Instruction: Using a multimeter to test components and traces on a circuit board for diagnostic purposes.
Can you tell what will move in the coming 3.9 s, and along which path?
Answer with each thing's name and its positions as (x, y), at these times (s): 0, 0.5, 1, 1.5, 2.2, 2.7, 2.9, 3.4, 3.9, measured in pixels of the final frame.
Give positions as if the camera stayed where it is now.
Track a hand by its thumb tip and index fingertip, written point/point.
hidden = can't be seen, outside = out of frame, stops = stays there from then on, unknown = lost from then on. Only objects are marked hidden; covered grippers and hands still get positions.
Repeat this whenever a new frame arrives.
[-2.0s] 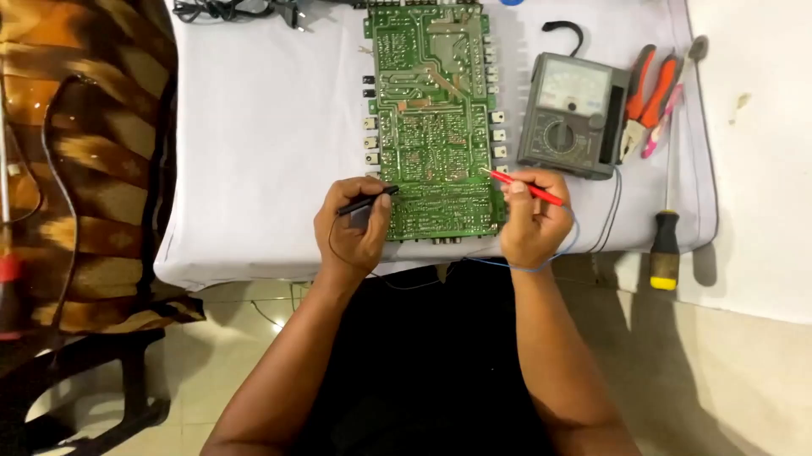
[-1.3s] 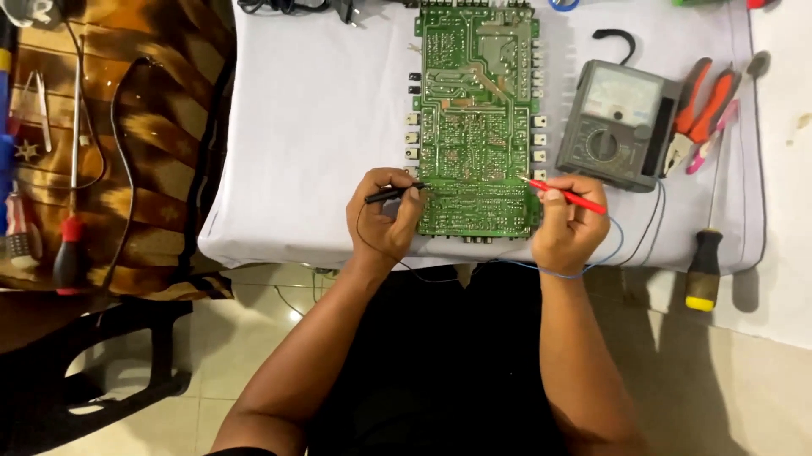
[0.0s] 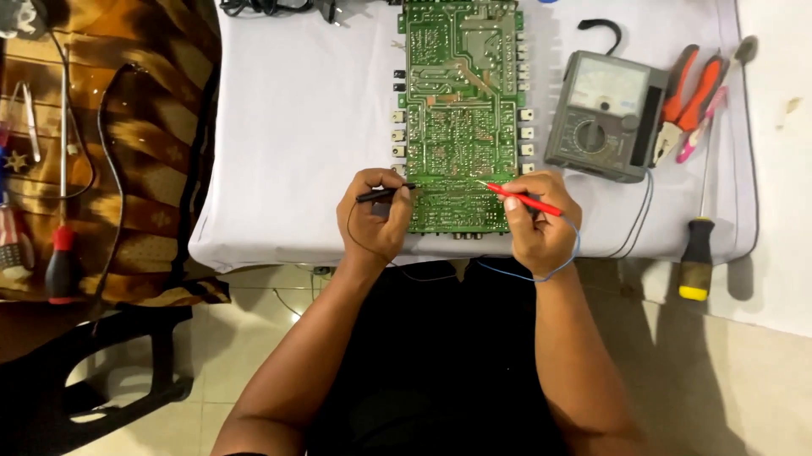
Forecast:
red multimeter probe: (523, 199) (518, 199) (487, 207) (477, 207) (473, 207) (472, 204) (472, 205) (478, 204) (478, 204)
right hand: (510, 196)/(507, 192) (510, 196)/(510, 192) (477, 208)/(472, 201) (471, 211)/(464, 202) (470, 211)/(462, 202) (470, 209)/(460, 199) (470, 208)/(459, 200) (474, 209)/(468, 201) (476, 208)/(468, 202)

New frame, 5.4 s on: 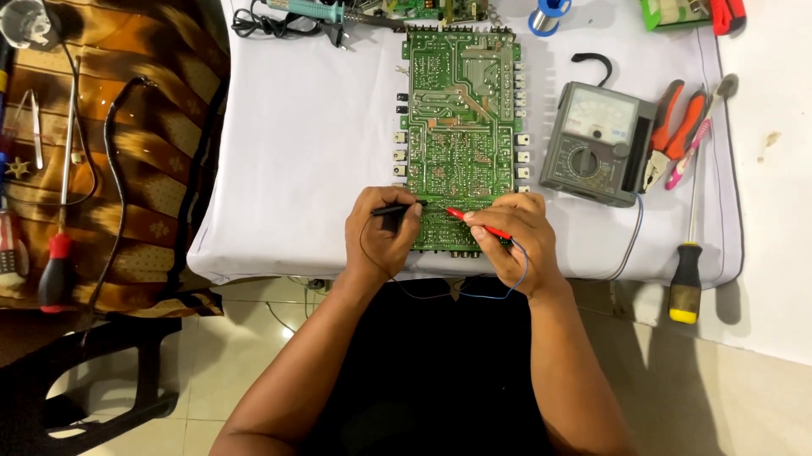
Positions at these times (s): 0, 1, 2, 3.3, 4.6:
left hand: (415, 204)/(409, 203) (419, 209)/(412, 205) (423, 205)/(416, 204) (423, 208)/(417, 206) (428, 213)/(426, 208)
right hand: (475, 226)/(467, 222) (480, 223)/(472, 218) (481, 224)/(474, 220) (485, 219)/(478, 215) (486, 226)/(483, 225)

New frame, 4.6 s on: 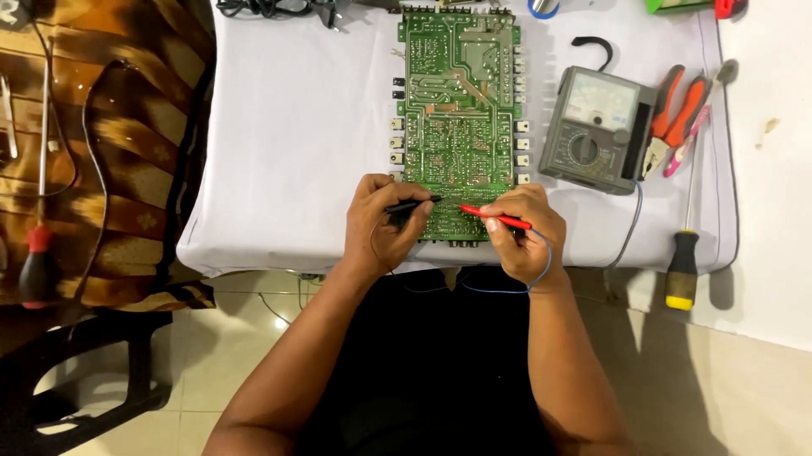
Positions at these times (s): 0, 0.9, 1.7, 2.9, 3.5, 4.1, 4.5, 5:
red multimeter probe: (495, 217) (500, 215) (497, 215) (501, 216) (499, 215) (507, 215) (533, 201) (541, 196)
right hand: (488, 215)/(484, 214) (493, 212)/(489, 212) (488, 213)/(485, 214) (493, 214)/(488, 215) (492, 212)/(489, 211) (501, 210)/(499, 211) (531, 196)/(527, 194) (538, 192)/(532, 191)

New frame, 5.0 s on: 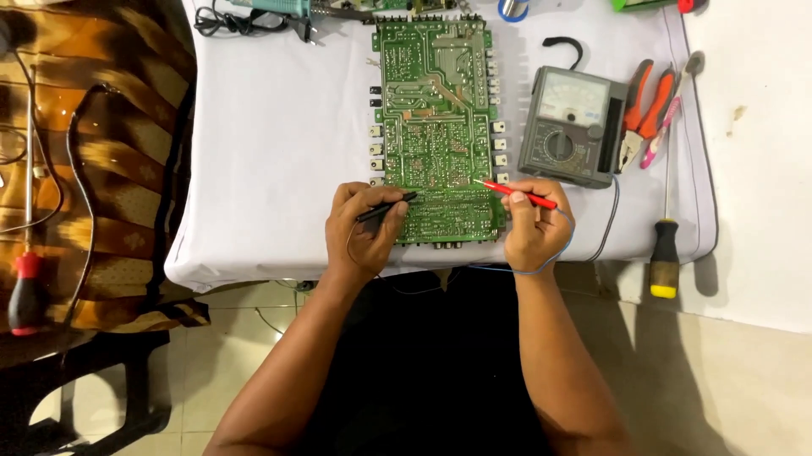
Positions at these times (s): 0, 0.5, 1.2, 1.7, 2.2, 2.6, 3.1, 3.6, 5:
red multimeter probe: (519, 194) (503, 205) (490, 209) (487, 210) (487, 210) (489, 210) stops
black multimeter probe: (387, 206) (395, 209) (405, 217) (405, 216) (405, 216) (404, 216) (408, 217) stops
left hand: (405, 201)/(400, 199) (410, 206)/(409, 199) (419, 213)/(419, 209) (419, 212)/(418, 208) (420, 210)/(419, 207) (419, 213)/(420, 208) stops
right hand: (516, 190)/(511, 190) (494, 200)/(498, 198) (479, 205)/(478, 205) (474, 206)/(473, 205) (475, 203)/(472, 204) (478, 203)/(475, 205) (478, 204)/(475, 204) (476, 205)/(475, 205) (482, 205)/(481, 206)

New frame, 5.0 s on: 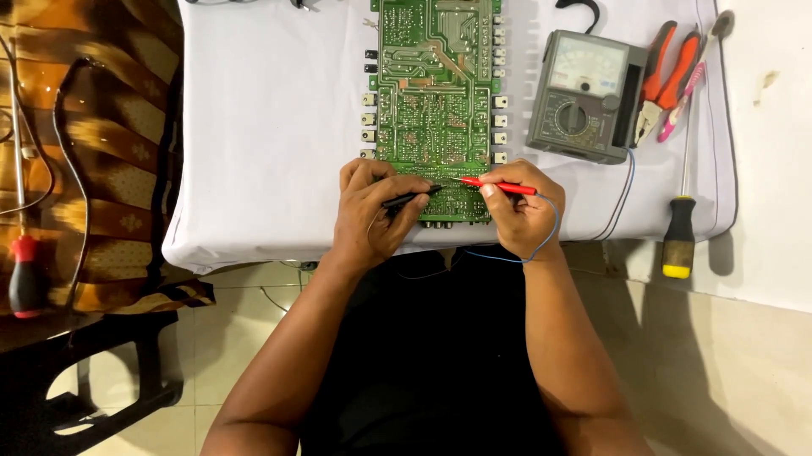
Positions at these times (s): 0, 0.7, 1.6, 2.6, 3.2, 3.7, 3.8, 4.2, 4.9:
black multimeter probe: (412, 196) (415, 196) (418, 198) (420, 198) (422, 201) (422, 200) (423, 200) stops
left hand: (426, 193)/(427, 187) (428, 195)/(430, 187) (431, 196)/(432, 188) (432, 196)/(433, 188) (435, 201)/(437, 192) stops
right hand: (487, 182)/(486, 183) (490, 182)/(490, 185) (492, 181)/(491, 185) (494, 181)/(493, 186) (497, 180)/(495, 183) (497, 179)/(494, 183) (494, 180)/(493, 183) (500, 177)/(499, 180) (503, 175)/(502, 179)

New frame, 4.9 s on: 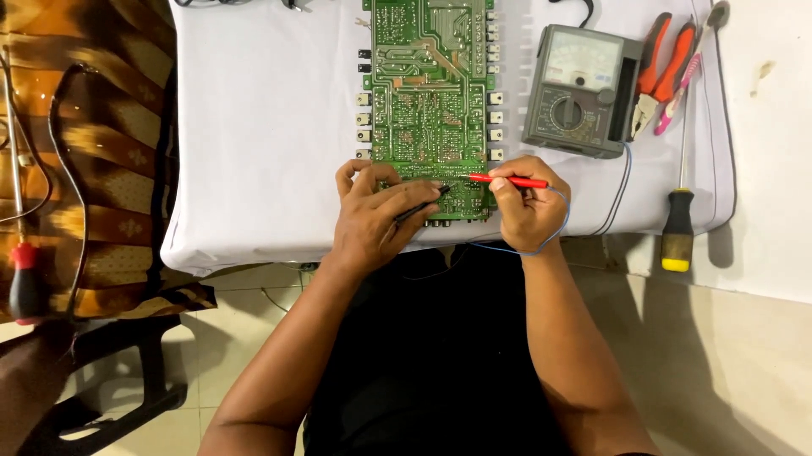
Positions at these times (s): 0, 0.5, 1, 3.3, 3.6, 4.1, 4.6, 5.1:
red multimeter probe: (509, 181) (509, 182) (509, 182) (516, 151) (514, 174) (511, 181) (508, 183) (505, 184)
black multimeter probe: (422, 204) (426, 205) (426, 202) (408, 191) (419, 186) stops
left hand: (436, 203)/(438, 194) (441, 203)/(442, 193) (440, 203)/(442, 194) (427, 192)/(428, 174) (430, 191)/(433, 175) (435, 188)/(434, 175) (429, 182)/(429, 175) (435, 183)/(435, 177)
right hand: (499, 172)/(499, 176) (499, 172)/(498, 177) (499, 171)/(496, 176) (507, 154)/(506, 148) (500, 172)/(499, 168) (498, 176)/(497, 176) (491, 176)/(490, 177) (492, 176)/(490, 178)

